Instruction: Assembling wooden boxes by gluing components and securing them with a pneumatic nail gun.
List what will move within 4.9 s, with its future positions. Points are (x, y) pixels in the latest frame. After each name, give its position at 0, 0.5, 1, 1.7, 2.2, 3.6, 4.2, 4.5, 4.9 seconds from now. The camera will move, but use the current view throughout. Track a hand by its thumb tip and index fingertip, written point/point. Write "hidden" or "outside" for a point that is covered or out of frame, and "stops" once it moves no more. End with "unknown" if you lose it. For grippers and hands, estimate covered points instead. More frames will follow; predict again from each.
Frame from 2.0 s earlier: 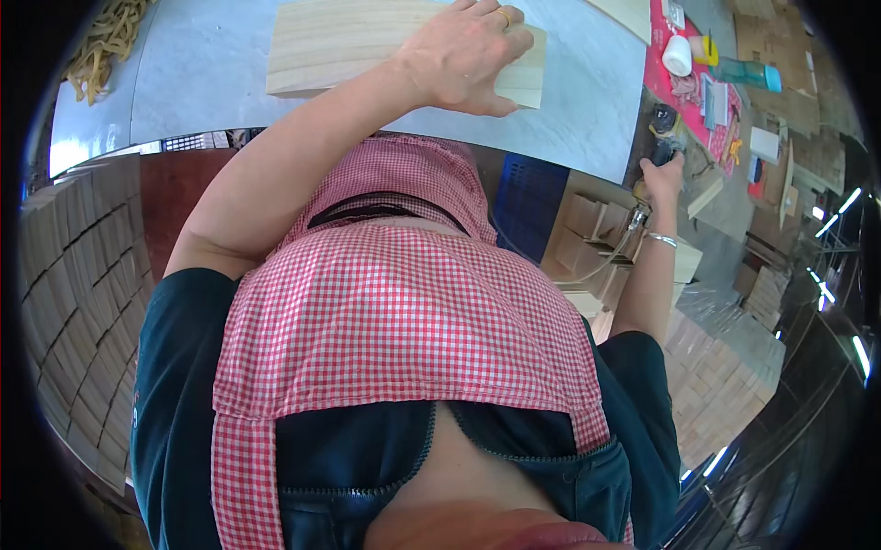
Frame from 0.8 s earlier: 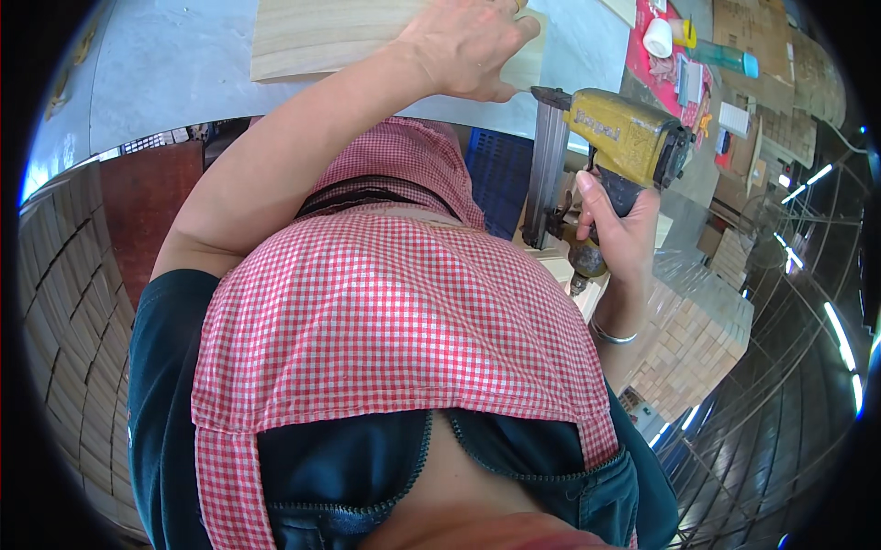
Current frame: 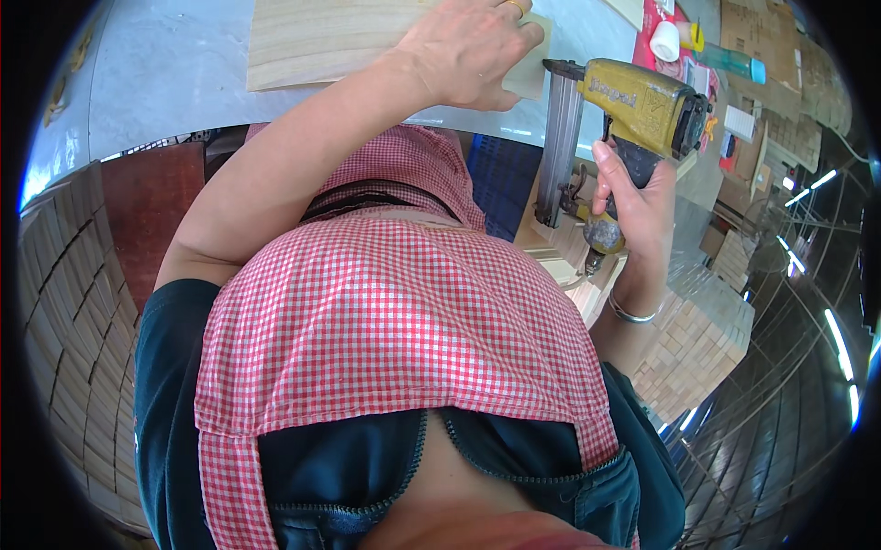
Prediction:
wooden box with bottom: (383, 34) (360, 59) (362, 76) (464, 21) (485, 18) outside outside outside (449, 61)
yellow pneumatic nail gun: (630, 124) (637, 114) (633, 113) (628, 112) (626, 112) (646, 83) (648, 83) (640, 74) (632, 65)
left hand: (520, 90)/(522, 41) (502, 114)/(508, 60) (507, 138)/(537, 56) (402, 66)/(400, 5) (426, 65)/(418, 4) (447, 16)/outside (454, 68)/outside (447, 66)/outside (435, 78)/outside

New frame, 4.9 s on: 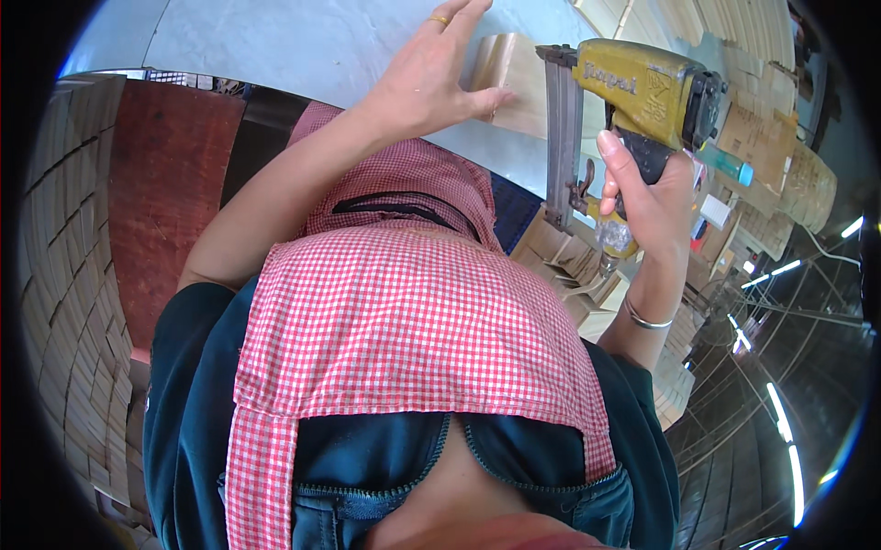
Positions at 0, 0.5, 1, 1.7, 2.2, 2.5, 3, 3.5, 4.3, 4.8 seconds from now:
wooden box with bottom: (526, 85) (523, 93) (530, 102) (538, 115) (534, 109) (522, 23) (230, 3) hidden hidden hidden
yellow pneumatic nail gun: (636, 110) (636, 111) (644, 138) (636, 139) (660, 163) (646, 203) (640, 195) hidden hidden hidden
left hand: (516, 91)/outside (506, 100)/(480, 10) (511, 123)/(531, 70) (516, 128)/(537, 93) (509, 124)/(532, 83) (508, 50)/(491, 20) (255, 99)/(224, 64) (89, 155)/(72, 137) unknown
right hand: (604, 139)/(605, 148) (604, 140)/(607, 149) (619, 152)/(619, 164) (613, 157)/(611, 172) (634, 172)/(635, 182) (627, 219)/(646, 211) (629, 199)/(648, 199) (528, 108)/(543, 91) (523, 80)/(532, 70) (520, 84)/(540, 65)

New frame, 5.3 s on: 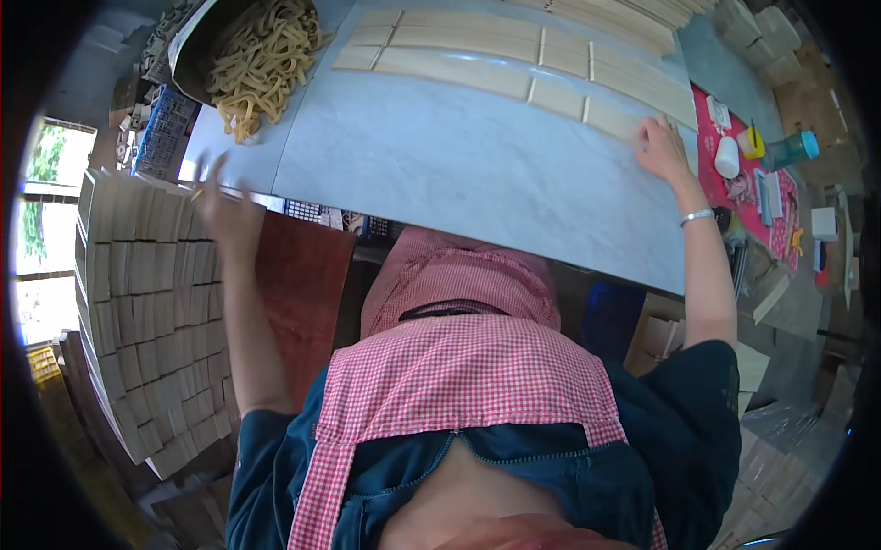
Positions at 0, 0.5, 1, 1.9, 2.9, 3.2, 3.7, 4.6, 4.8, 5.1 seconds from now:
grooved wooden strip that folds into a frame: (509, 85) (516, 98) (513, 91) (464, 151) (430, 162) (433, 160) (396, 154) (356, 134) (378, 137) (418, 141)
tan rubber band: hidden hidden hidden hidden hidden hidden hidden (320, 101) (360, 45) (390, 90)
left hand: (240, 182)/(227, 153) (348, 71)/(362, 59) (348, 92)/(352, 90) (392, 119)/(391, 113) (408, 175)/(398, 116) (405, 184)/(397, 115) (413, 186)/(403, 124) (413, 194)/(403, 127) (411, 192)/(404, 123) (408, 191)/(393, 117)
right hand: (647, 149)/(645, 136) (675, 168)/(677, 154) (667, 155)/(675, 154) (518, 185)/(524, 182) (484, 175)/(494, 162) (416, 181)/(428, 163) (404, 184)/(401, 171) (332, 94)/(338, 92) (345, 39)/(357, 39) (400, 86)/(410, 88)

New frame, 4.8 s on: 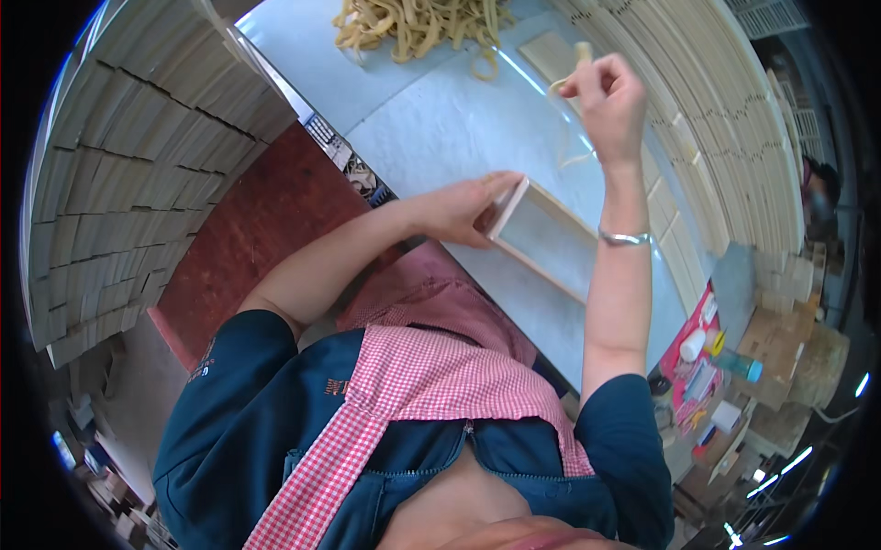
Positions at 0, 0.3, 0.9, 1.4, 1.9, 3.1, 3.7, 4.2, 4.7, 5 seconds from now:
grooved wooden strip that folds into a frame: (557, 245) (562, 240) (572, 241) (566, 245) (559, 244) (554, 243) (557, 247) (593, 266) (585, 257) (585, 257)
tan rubber band: (569, 99) (539, 144) (501, 192) (524, 219) (490, 191) (488, 189) (490, 191) (520, 198) (551, 207) (551, 207)
left hand: (485, 243)/(521, 178) (480, 237)/(516, 164) (483, 235)/(523, 168) (481, 224)/(523, 163) (470, 227)/(512, 164) (472, 206)/(474, 203) (478, 218)/(481, 194) (531, 190)/(528, 188) (460, 168)/(460, 156) (440, 174)/(443, 165)
right hand: (562, 79)/(571, 91) (552, 152)/(556, 160) (510, 222)/(512, 221) (477, 279)/(481, 260) (625, 311)/(640, 288) (601, 304)/(623, 281) (604, 316)/(599, 306) (655, 328)/(643, 313) (691, 326)/(699, 338) (692, 327)/(694, 346)

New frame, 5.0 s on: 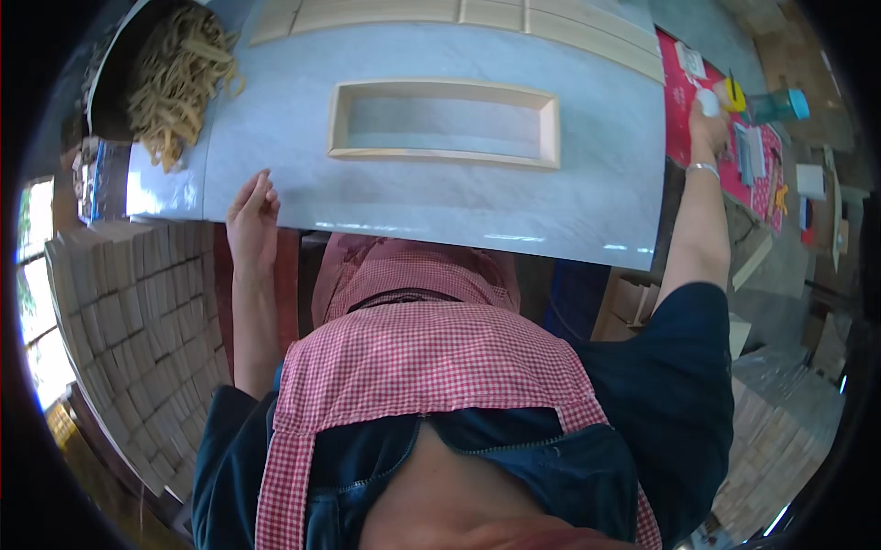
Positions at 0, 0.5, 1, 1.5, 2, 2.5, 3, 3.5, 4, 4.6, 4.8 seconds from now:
white glue bottle with red nozzle: (708, 103) (550, 118) (394, 159) (372, 143) (377, 113) (463, 121) (570, 143) (602, 170) (592, 239) (379, 196) (394, 203)
left hand: (261, 182)/(266, 172) (276, 182)/(285, 173) (251, 204)/(262, 213) (257, 170)/(267, 186) (273, 165)/(273, 182) (271, 164)/(272, 179) (269, 162)/(270, 177) (268, 162)/(269, 178) (266, 163)/(267, 175) (276, 163)/(275, 171) (276, 163)/(275, 170)
right hand: (694, 96)/(716, 116) (577, 125)/(597, 113) (411, 159)/(444, 116) (390, 147)/(416, 97) (395, 118)/(420, 73) (472, 128)/(510, 92) (563, 148)/(611, 128) (594, 172)/(642, 161) (582, 236)/(636, 223) (393, 199)/(431, 154) (406, 202)/(444, 161)

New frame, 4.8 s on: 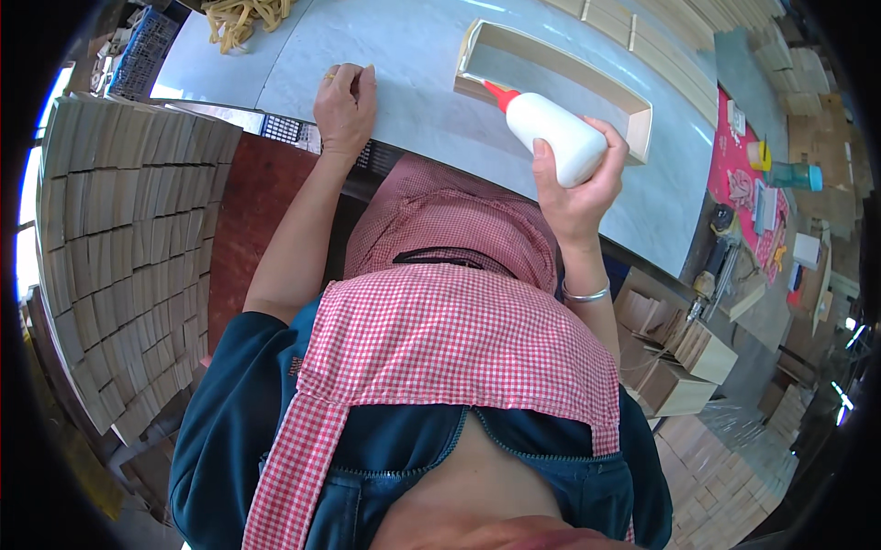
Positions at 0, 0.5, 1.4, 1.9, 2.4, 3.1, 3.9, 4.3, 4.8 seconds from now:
white glue bottle with red nozzle: (551, 133) (628, 185) (699, 213) (734, 151) (726, 155) stops
flat wooden bottom panel: hidden hidden hidden hidden hidden (711, 374) (785, 213) (571, 51) (553, 76)
left hand: (370, 73)/(364, 81) (367, 71)/(363, 79) (353, 74)/(348, 82) (332, 83)/(328, 90) (316, 75)/(317, 81) (360, 68)/(358, 66) (359, 82)/(362, 82) (352, 97)/(359, 106) (379, 96)/(383, 102)
right hand: (534, 144)/(588, 119) (611, 189)/(656, 179) (693, 216)/(712, 227) (730, 151)/(740, 158) (731, 188)/(737, 192) (712, 339)/(705, 356) (743, 245)/(772, 239) (630, 151)/(653, 74) (629, 143)/(622, 66)

